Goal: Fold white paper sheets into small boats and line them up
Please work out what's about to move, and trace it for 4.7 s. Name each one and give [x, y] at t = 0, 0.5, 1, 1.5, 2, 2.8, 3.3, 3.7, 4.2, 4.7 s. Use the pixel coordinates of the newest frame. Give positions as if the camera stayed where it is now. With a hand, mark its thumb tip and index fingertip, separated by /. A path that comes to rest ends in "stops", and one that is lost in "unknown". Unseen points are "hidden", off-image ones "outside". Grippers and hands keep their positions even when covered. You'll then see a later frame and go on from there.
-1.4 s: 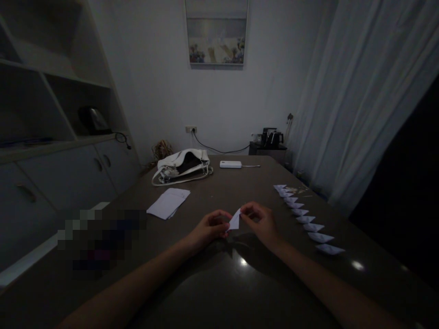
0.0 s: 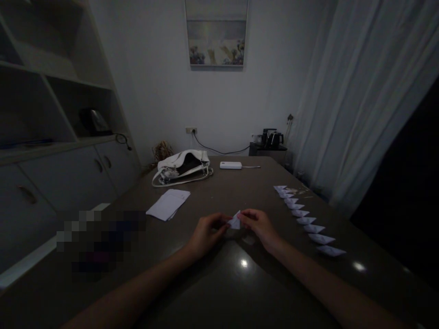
folded white paper: [235, 222] [236, 222] [236, 221] [233, 223] [233, 223] [235, 223] [231, 222] stops
left hand: [230, 227]/[233, 221] [230, 226]/[234, 219] [230, 224]/[233, 218] [227, 222]/[231, 218] [227, 219]/[227, 219] [226, 224]/[229, 223] [224, 221]/[224, 215] [222, 216]/[222, 211] [224, 217]/[222, 214] [225, 216]/[224, 217]
right hand: [237, 214]/[238, 216] [239, 211]/[239, 215] [239, 212]/[239, 214] [238, 214]/[238, 217] [238, 216]/[240, 216] [239, 217]/[240, 217] [237, 217]/[240, 216] [237, 220]/[233, 221] [234, 226]/[233, 224] [236, 221]/[234, 216]

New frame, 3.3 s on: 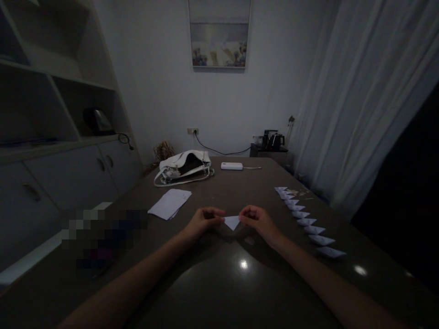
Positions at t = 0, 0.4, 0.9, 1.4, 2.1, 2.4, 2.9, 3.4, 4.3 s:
left hand: [225, 221]/[225, 215] [223, 216]/[223, 211] [225, 217]/[223, 215] [226, 216]/[225, 217] [226, 217]/[224, 215] [227, 217]/[226, 216] [226, 218]/[227, 218] [226, 219]/[226, 219] [227, 220]/[224, 227]
right hand: [237, 218]/[241, 216] [238, 221]/[233, 221] [235, 226]/[234, 225] [236, 221]/[235, 217] [237, 221]/[235, 214] [238, 220]/[237, 214] [238, 218]/[238, 215] [238, 217]/[241, 224] [237, 218]/[241, 225]

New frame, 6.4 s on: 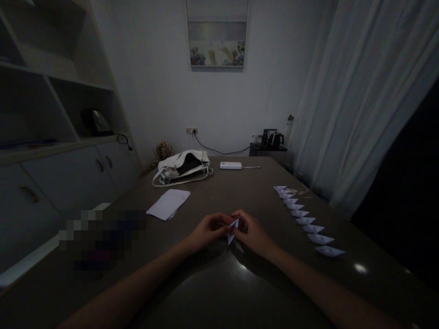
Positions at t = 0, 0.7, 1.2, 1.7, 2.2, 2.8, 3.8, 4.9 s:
folded white paper: [233, 231] [233, 233] [231, 234] [226, 223] [227, 225] [226, 226] [232, 227] [232, 221]
left hand: [233, 229]/[234, 225] [234, 247]/[236, 224] [235, 245]/[232, 233] [232, 231]/[225, 227] [233, 230]/[227, 231] [232, 226]/[226, 229] [232, 227]/[230, 235] [234, 229]/[231, 233]
right hand: [231, 229]/[231, 220] [234, 231]/[235, 222] [229, 234]/[232, 227] [234, 218]/[231, 224] [229, 226]/[231, 228] [230, 223]/[232, 227] [231, 226]/[236, 234] [230, 221]/[235, 230]

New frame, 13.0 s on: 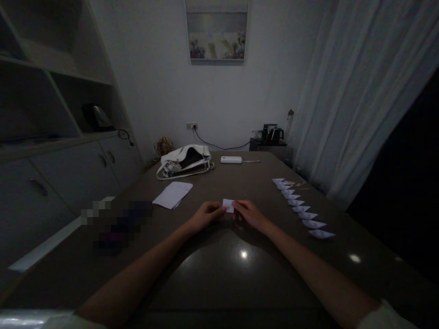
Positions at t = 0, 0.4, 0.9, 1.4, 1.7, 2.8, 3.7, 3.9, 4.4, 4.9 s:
left hand: [227, 208]/[223, 218] [226, 206]/[223, 213] [220, 199]/[217, 205] [225, 204]/[222, 208] [228, 210]/[226, 212] [225, 210]/[226, 205] [225, 205]/[224, 207] [227, 208]/[228, 205] stops
right hand: [230, 202]/[230, 212] [228, 208]/[231, 218] [226, 217]/[229, 216] [227, 209]/[229, 213] [228, 208]/[231, 214] [230, 205]/[229, 202] [229, 207]/[231, 208] [228, 208]/[230, 210] [228, 208]/[232, 210] [227, 208]/[228, 207]

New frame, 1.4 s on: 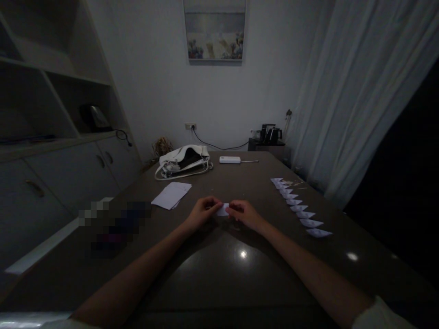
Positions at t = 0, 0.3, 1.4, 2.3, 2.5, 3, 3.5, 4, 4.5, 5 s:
right hand: [225, 208]/[227, 212] [226, 208]/[229, 213] [229, 205]/[228, 202] [228, 206]/[230, 207] [227, 208]/[229, 209] [227, 208]/[230, 210] [225, 208]/[227, 206] stops

